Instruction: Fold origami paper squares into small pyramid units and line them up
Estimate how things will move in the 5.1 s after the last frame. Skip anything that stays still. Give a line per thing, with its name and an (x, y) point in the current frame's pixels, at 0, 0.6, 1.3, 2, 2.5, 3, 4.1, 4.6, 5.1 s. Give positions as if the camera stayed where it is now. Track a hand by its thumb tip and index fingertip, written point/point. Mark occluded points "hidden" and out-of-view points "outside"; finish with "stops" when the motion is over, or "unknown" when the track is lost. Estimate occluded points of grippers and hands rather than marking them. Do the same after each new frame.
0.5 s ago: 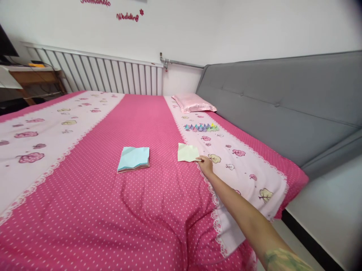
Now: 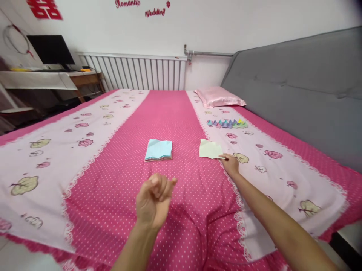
pale yellow-green origami paper: (211, 149) (211, 149) (211, 149) (210, 148) (210, 144) (207, 141) (206, 145) stops
left hand: (154, 176)/(151, 196) (190, 182)/(170, 194) (188, 181)/(167, 195) (183, 166)/(178, 171) (202, 140)/(201, 137) (207, 152)/(205, 143) (199, 143)/(201, 139) (196, 139)/(199, 135) (205, 149)/(204, 143)
right hand: (222, 158)/(219, 156) (223, 158)/(219, 155) (222, 158)/(219, 156) (222, 157)/(219, 154) (225, 151)/(219, 146) (200, 145)/(198, 141) (215, 134)/(214, 132) (207, 143)/(206, 141) (208, 145)/(210, 138)

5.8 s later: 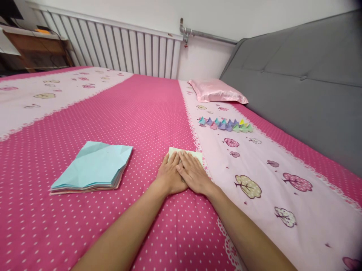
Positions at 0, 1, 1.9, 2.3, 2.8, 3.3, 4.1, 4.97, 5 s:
pale yellow-green origami paper: (188, 156) (187, 158) (189, 167) (190, 160) (182, 167) (186, 168) (182, 152) (184, 155) (184, 156)
left hand: (189, 178)/(187, 155) (171, 156)/(174, 151) (185, 165)/(186, 152) (188, 176)/(183, 158) (188, 191)/(176, 155) (173, 175)/(162, 154) (172, 152)/(171, 150) (174, 153)/(176, 149) (175, 153)/(177, 150)
right hand: (178, 167)/(180, 153) (206, 153)/(199, 147) (192, 164)/(198, 151) (178, 170)/(177, 151) (180, 170)/(186, 155) (202, 157)/(207, 146) (199, 154)/(194, 146) (193, 162)/(193, 151) (193, 162)/(193, 152)

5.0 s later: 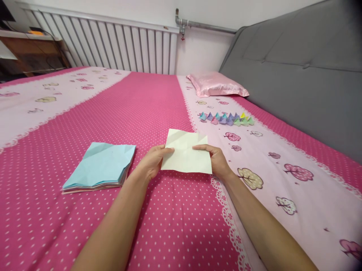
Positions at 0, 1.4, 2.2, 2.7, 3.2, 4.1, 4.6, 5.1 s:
pale yellow-green origami paper: (186, 152) (194, 139) (191, 156) (191, 154) (187, 153) (196, 143) (196, 148) (193, 150)
left hand: (177, 150)/(179, 146) (172, 137)/(179, 135) (180, 154)/(185, 154) (174, 146)/(182, 143) (180, 144)/(184, 148) (189, 150)/(185, 139) (197, 152)/(199, 141) (192, 148)/(196, 152)
right hand: (195, 158)/(194, 148) (204, 144)/(200, 140) (213, 141)/(203, 142) (202, 148)/(204, 141) (203, 144)/(199, 144) (199, 147)/(200, 144) (192, 156)/(190, 149) (192, 154)/(195, 146)

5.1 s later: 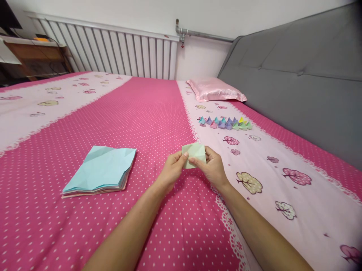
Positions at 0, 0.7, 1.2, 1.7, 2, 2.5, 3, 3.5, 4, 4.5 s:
pale yellow-green origami paper: (193, 154) (196, 155) (195, 165) (192, 166) (194, 163) (190, 158) (186, 154) (186, 156) (186, 157) (192, 159)
left hand: (192, 152)/(196, 156) (198, 159)/(199, 161) (191, 157)/(188, 169) (191, 157)/(192, 159) (187, 154)/(190, 159) (184, 150)/(186, 154) (176, 148)/(180, 148) (174, 151)/(178, 149) (175, 151)/(178, 149) (184, 149)/(187, 152)
right hand: (192, 158)/(195, 150) (204, 148)/(205, 149) (196, 156)/(196, 149) (195, 156)/(194, 156) (198, 151)/(193, 150) (200, 150)/(195, 142) (200, 155)/(193, 144) (202, 156)/(193, 146) (198, 159)/(191, 149) (194, 158)/(191, 152)

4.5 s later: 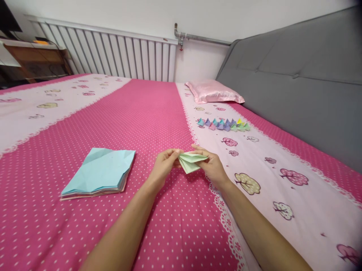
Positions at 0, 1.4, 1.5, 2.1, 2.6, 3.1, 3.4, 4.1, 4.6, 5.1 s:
pale yellow-green origami paper: (191, 160) (186, 153) (187, 153) (190, 156) (191, 157) (195, 156) (191, 143) (185, 150) (193, 164) (188, 166)
left hand: (182, 150)/(185, 154) (178, 155)/(182, 147) (180, 155)/(183, 147) (189, 155)/(191, 151) (187, 153)/(186, 143) (190, 157)/(193, 151) (185, 152)/(180, 153) (186, 151)/(190, 150) (195, 163)/(198, 166) (192, 159)/(194, 166)
right hand: (192, 159)/(189, 153) (192, 159)/(192, 150) (191, 159)/(191, 151) (195, 154)/(191, 156) (198, 152)/(204, 148) (199, 152)/(202, 145) (204, 149)/(210, 139) (193, 158)/(199, 143) (197, 156)/(196, 151) (197, 156)/(195, 152)

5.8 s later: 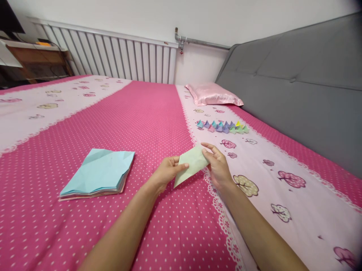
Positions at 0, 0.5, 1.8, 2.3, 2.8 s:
pale yellow-green origami paper: (191, 163) (188, 163) (183, 174) (182, 162) (180, 159)
left hand: (193, 166)/(194, 163) (190, 163)/(190, 160) (190, 161)/(188, 164) (182, 151)/(182, 156) (176, 148)/(180, 155)
right hand: (203, 150)/(202, 144) (199, 155)/(193, 153) (190, 163)/(189, 164) (194, 158)/(191, 159) (193, 157)/(192, 155)

